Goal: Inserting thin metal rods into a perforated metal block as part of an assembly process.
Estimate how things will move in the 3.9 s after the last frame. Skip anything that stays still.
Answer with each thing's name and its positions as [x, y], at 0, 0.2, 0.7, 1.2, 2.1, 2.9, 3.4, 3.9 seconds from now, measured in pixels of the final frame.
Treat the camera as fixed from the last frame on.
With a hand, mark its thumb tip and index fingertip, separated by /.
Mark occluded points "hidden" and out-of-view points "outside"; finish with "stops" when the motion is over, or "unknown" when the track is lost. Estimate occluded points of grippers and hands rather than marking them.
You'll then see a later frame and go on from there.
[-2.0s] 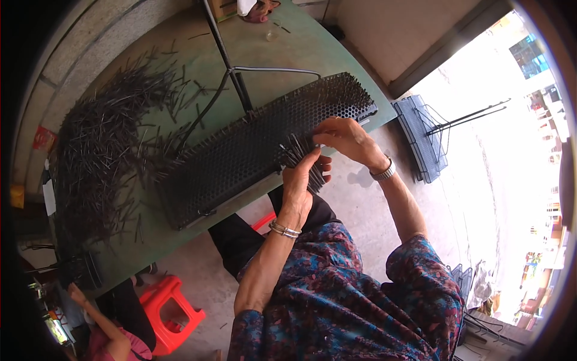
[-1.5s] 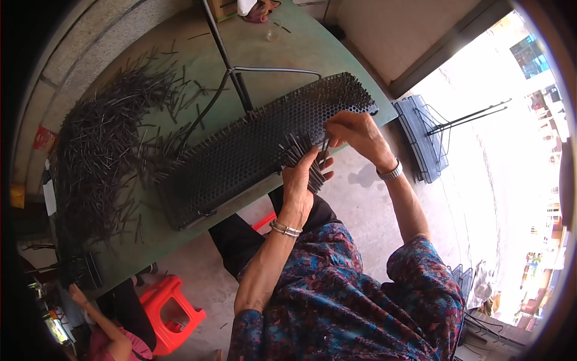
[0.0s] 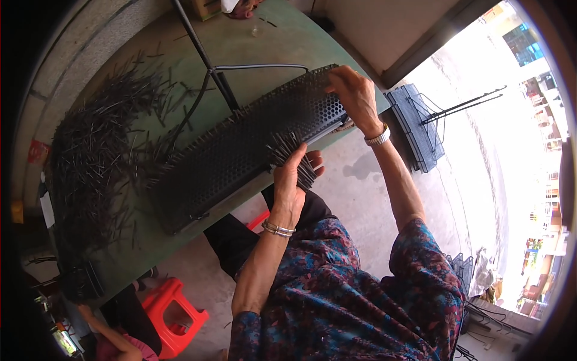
right hand: [334, 76]/[332, 74] [329, 79]/[327, 76] [320, 86]/[319, 82] [325, 87]/[325, 81] [314, 74]/[314, 75] [298, 79]/[297, 73] [298, 116]/[297, 111] [303, 134]/[302, 133]

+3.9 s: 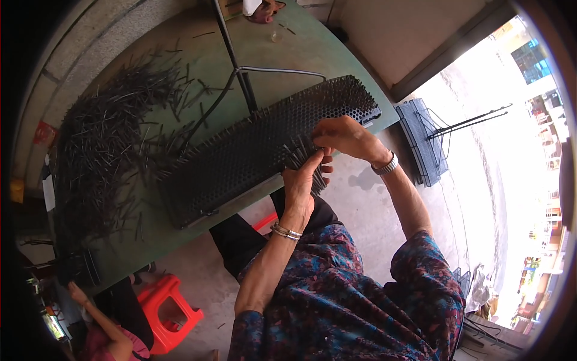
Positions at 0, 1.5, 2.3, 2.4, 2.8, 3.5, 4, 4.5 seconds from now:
right hand: [318, 140]/[317, 139] [336, 82]/[335, 80] [322, 93]/[321, 87] [321, 92]/[320, 87] [325, 93]/[323, 86] [315, 133]/[315, 129] [325, 136]/[322, 140] [355, 88]/[354, 85]

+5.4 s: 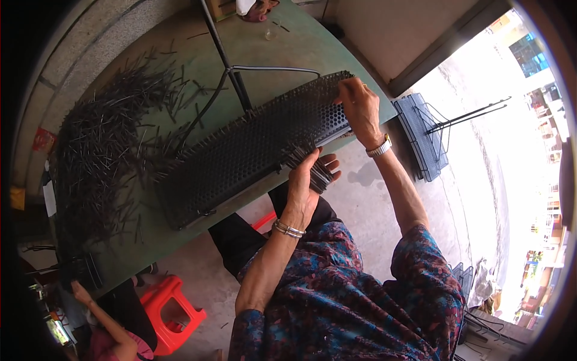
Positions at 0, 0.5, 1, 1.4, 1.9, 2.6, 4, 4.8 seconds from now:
bundle of thin dark metal rods: [307, 164] [305, 163] [304, 164] [302, 163] [302, 164] [301, 164] [299, 161] [296, 159]
left hand: [316, 150]/[322, 148] [316, 150]/[318, 151] [314, 149]/[317, 152] [313, 147]/[317, 152] [313, 148]/[316, 151] [313, 147]/[316, 147] [308, 150]/[311, 150] [306, 146]/[309, 146]
right hand: [342, 86]/[342, 84] [331, 93]/[333, 93] [334, 94]/[333, 91] [336, 94]/[337, 91] [334, 94]/[335, 90] [321, 124]/[321, 118] [306, 87]/[307, 82] [306, 90]/[306, 87]

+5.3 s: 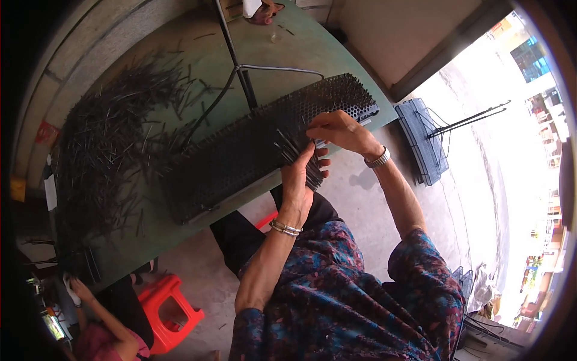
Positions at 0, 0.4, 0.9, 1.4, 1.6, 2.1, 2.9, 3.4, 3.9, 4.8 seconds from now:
bundle of thin dark metal rods: [300, 158] [298, 155] [296, 152] [289, 151] [307, 155] [307, 157] [304, 162] [304, 162] stops
left hand: [311, 143]/[315, 141] [313, 143]/[318, 144] [310, 141]/[316, 141] [298, 137]/[303, 138] [321, 145]/[325, 148] [322, 151]/[325, 154] [313, 150]/[317, 150] [315, 151]/[317, 152] [310, 148]/[316, 149] [310, 147]/[314, 148]
right hand: [311, 133]/[311, 132] [314, 128]/[314, 134] [323, 120]/[320, 125] [352, 95]/[342, 99] [334, 108]/[330, 115] [330, 118]/[327, 125] [335, 84]/[334, 81] [323, 92]/[321, 86] [315, 91]/[314, 87] [316, 92]/[316, 86]

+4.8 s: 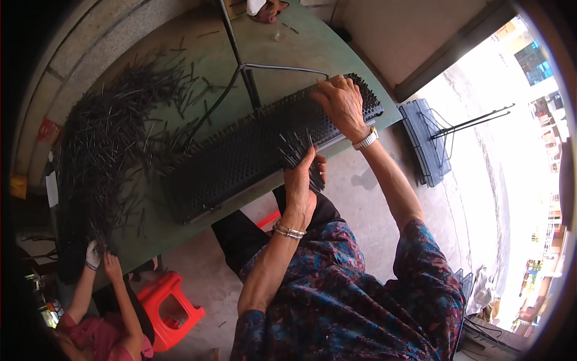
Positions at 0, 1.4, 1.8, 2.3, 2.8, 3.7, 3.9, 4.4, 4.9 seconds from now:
right hand: [318, 93]/[318, 86] [343, 92]/[344, 89] [338, 96]/[338, 92] [329, 94]/[328, 91] [331, 98]/[330, 94] [354, 92]/[354, 90] [350, 92]/[351, 90] [340, 98]/[340, 96] [316, 127]/[314, 123]

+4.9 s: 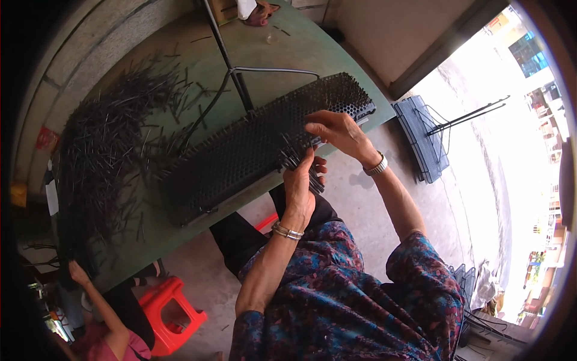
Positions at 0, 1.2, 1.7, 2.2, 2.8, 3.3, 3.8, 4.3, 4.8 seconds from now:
right hand: [310, 127]/[309, 123] [319, 85]/[320, 86] [309, 86]/[310, 86] [304, 87]/[303, 85] [299, 106]/[302, 104] [309, 128]/[308, 131] [319, 86]/[320, 84] [313, 91]/[314, 88] [309, 91]/[310, 88]

